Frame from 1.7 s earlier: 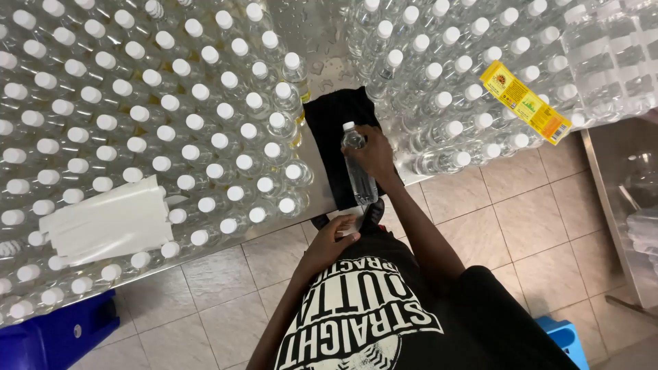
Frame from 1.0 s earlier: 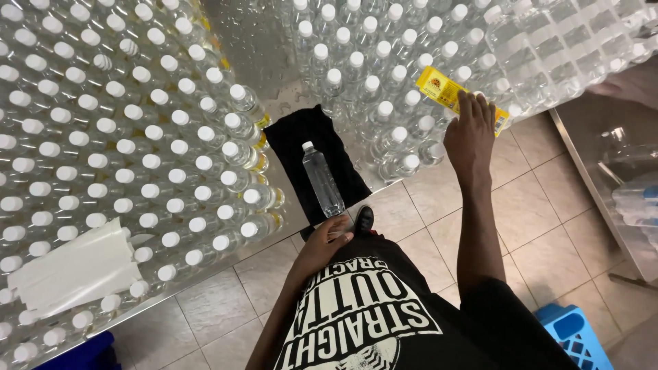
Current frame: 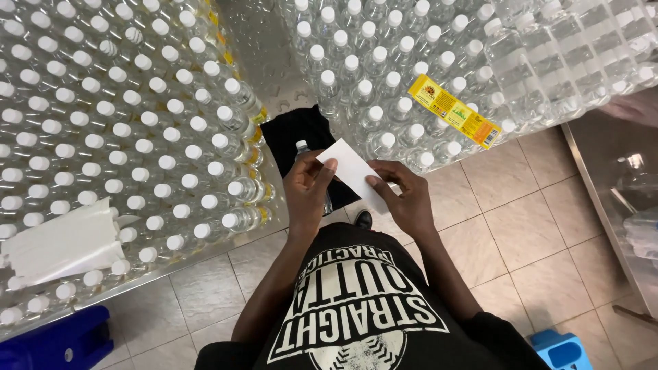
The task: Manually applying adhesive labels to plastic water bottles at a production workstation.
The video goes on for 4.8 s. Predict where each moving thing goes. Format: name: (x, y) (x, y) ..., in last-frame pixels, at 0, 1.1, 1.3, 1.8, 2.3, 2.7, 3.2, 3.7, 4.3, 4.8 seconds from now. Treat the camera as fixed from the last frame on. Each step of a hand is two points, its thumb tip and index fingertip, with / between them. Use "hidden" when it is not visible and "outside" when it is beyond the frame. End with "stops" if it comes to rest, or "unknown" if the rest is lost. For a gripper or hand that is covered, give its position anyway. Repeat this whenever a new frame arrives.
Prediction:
yellow adhesive label: (353, 174) (354, 186) (361, 204) (311, 188) (353, 173) (337, 189) (306, 205) (300, 170) (307, 183) (298, 177)
white label backing paper: hidden hidden hidden hidden hidden hidden (292, 193) (76, 236) (56, 242) (56, 242)
left hand: (333, 164)/(328, 152) (345, 179)/(346, 171) (350, 183)/(352, 172) (297, 162)/(278, 144) (320, 183)/(329, 170) (334, 187)/(345, 170) (269, 186)/(288, 177) (10, 265)/(13, 249) (227, 213)/(226, 192) (295, 186)/(288, 173)
right hand: (369, 180)/(371, 163) (358, 177)/(361, 173) (360, 176)/(364, 175) (355, 203)/(351, 199) (382, 165)/(379, 164) (331, 189)/(327, 183) (319, 194)/(316, 187) (343, 163)/(336, 157) (336, 184)/(330, 174) (316, 202)/(312, 193)

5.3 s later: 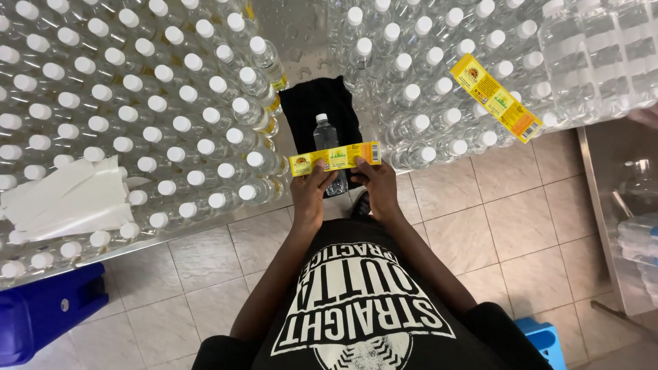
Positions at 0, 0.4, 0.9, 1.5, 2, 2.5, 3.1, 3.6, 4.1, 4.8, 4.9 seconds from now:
clear water bottle with white cap: (329, 152) (329, 152) (329, 152) (330, 152) (339, 139) (317, 163) (329, 172) (372, 175) (413, 164) (369, 171) (359, 162)
yellow adhesive label: (335, 158) (334, 174) (332, 175) (333, 172) (347, 165) (345, 170) (353, 194) (363, 180) (373, 165) (347, 192) (336, 177)
left hand: (322, 162)/(318, 161) (323, 173)/(318, 177) (322, 174)/(317, 178) (326, 171)/(321, 174) (309, 163)/(311, 153) (311, 140)/(284, 128) (339, 157)/(308, 137) (399, 192)/(350, 119) (384, 180)/(373, 148) (365, 214)/(355, 181) (352, 206)/(336, 175)
right hand: (358, 157)/(358, 159) (349, 173)/(353, 171) (348, 174)/(352, 173) (343, 175)/(352, 169) (351, 171)/(367, 155) (350, 183)/(383, 142) (350, 196)/(350, 158) (358, 192)/(380, 156) (388, 171)/(426, 146) (360, 196)/(373, 157) (352, 181)/(370, 146)

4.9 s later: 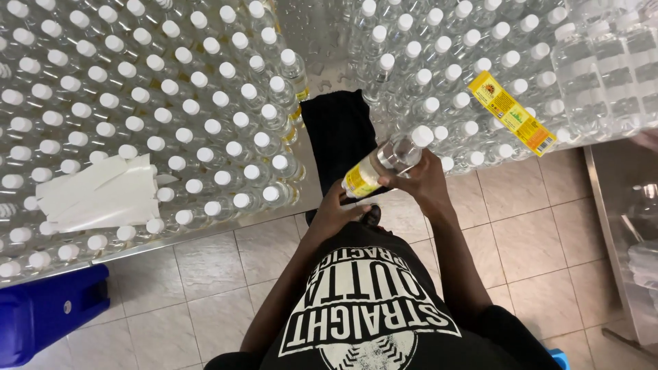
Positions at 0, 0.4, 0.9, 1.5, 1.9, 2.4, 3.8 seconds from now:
clear water bottle with white cap: (383, 166) (314, 136) (300, 144) stops
clear water bottle with white cap: (379, 79) (379, 79) (379, 79) (379, 79) (379, 79) (379, 118) (351, 164)
left hand: (372, 210)/(356, 182) (374, 190)/(356, 167) (344, 207)/(339, 188) (348, 207)/(350, 195) (346, 211)/(347, 198) (352, 217)/(353, 206) (379, 195)/(385, 189)
right hand: (377, 184)/(394, 152) (304, 152)/(318, 117) (311, 152)/(300, 131) (374, 79)/(396, 51) (364, 87)/(386, 59) (370, 121)/(402, 101) (530, 131)/(523, 120)

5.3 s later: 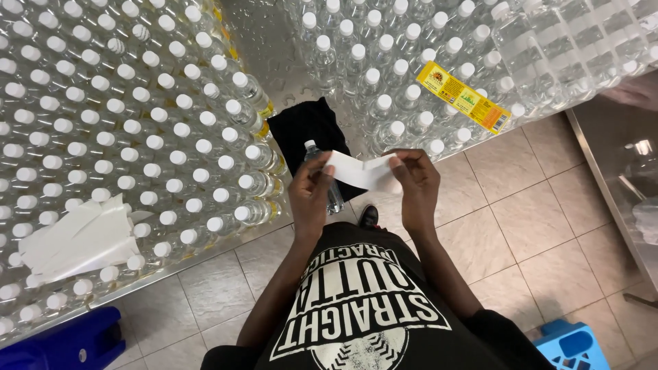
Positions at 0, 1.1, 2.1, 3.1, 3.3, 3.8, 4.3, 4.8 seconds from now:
yellow adhesive label: (362, 172) (330, 196) (278, 203) (310, 179) (318, 185) (320, 171) (326, 189) (330, 196)
white label backing paper: hidden hidden (280, 206) (76, 236) stops
left hand: (330, 169)/(328, 155) (321, 180)/(309, 166) (259, 203)/(272, 192) (287, 204)/(274, 178) (321, 195)/(308, 169) (306, 176)/(295, 166) (305, 191)/(302, 191) (311, 198)/(308, 204)
right hand: (394, 158)/(396, 159) (339, 186)/(339, 170) (281, 210)/(280, 202) (330, 177)/(324, 170) (319, 182)/(318, 170) (351, 180)/(338, 183) (343, 182)/(349, 181) (346, 188)/(349, 187)

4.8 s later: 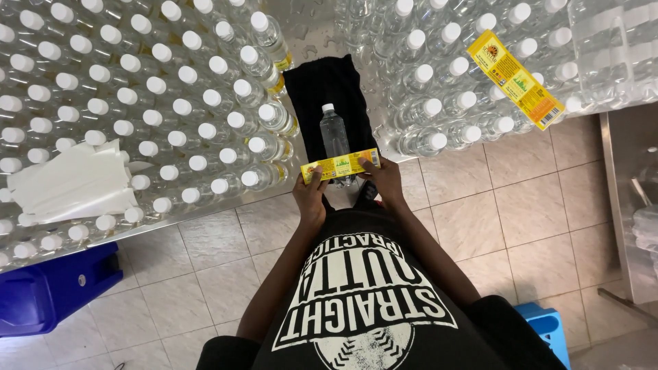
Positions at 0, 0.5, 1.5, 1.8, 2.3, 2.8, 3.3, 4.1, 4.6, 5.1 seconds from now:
clear water bottle with white cap: (335, 143) (335, 143) (349, 133) (338, 152) (335, 153) (347, 159) (435, 137) (355, 182) (297, 167) (292, 170)
yellow adhesive label: (340, 165) (340, 166) (366, 157) (369, 163) (359, 173) (366, 179) (382, 124) (345, 197) hidden hidden
left hand: (320, 166)/(315, 170) (320, 168)/(316, 173) (324, 156)/(319, 146) (330, 129)/(318, 116) (350, 139)/(322, 121) (372, 158)/(343, 126) (402, 185)/(394, 152) (365, 212)/(351, 177) (322, 222)/(308, 200) (328, 217)/(317, 196)
right hand: (359, 160)/(361, 159) (358, 160)/(361, 160) (359, 173)/(379, 152) (362, 193)/(385, 143) (345, 182)/(365, 141) (375, 186)/(378, 151) (408, 145)/(452, 121) (355, 204)/(364, 166) (290, 183)/(301, 147) (301, 175)/(295, 149)

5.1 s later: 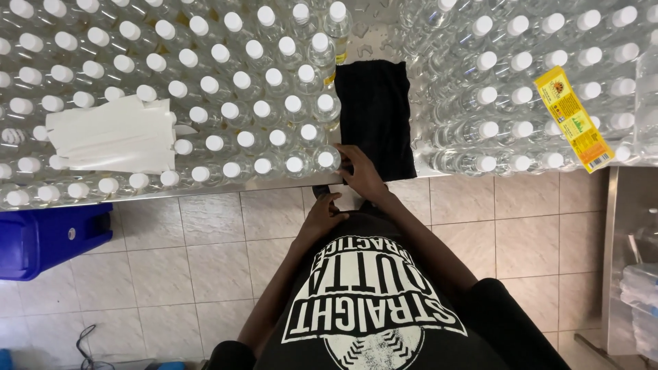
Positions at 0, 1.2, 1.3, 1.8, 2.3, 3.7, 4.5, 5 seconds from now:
clear water bottle with white cap: (432, 24) (425, 52) (404, 83) (374, 145) (434, 150) stops
yellow adhesive label: (574, 119) (574, 119) (574, 119) (574, 119) (574, 119) (436, 153) (435, 165) (405, 145)
left hand: (349, 216)/(340, 194) (310, 236)/(337, 219) (310, 256)/(337, 233) (327, 243)/(353, 240) (364, 252)/(388, 240) (450, 148)/(443, 133) (437, 153)/(444, 139) (409, 125)/(395, 98)
right hand: (333, 170)/(333, 143) (410, 60)/(450, 42) (410, 83)/(456, 62) (367, 120)/(385, 106) (502, 125)/(504, 103) (446, 157)/(469, 137) (470, 153)/(470, 149) (478, 167)/(473, 157)

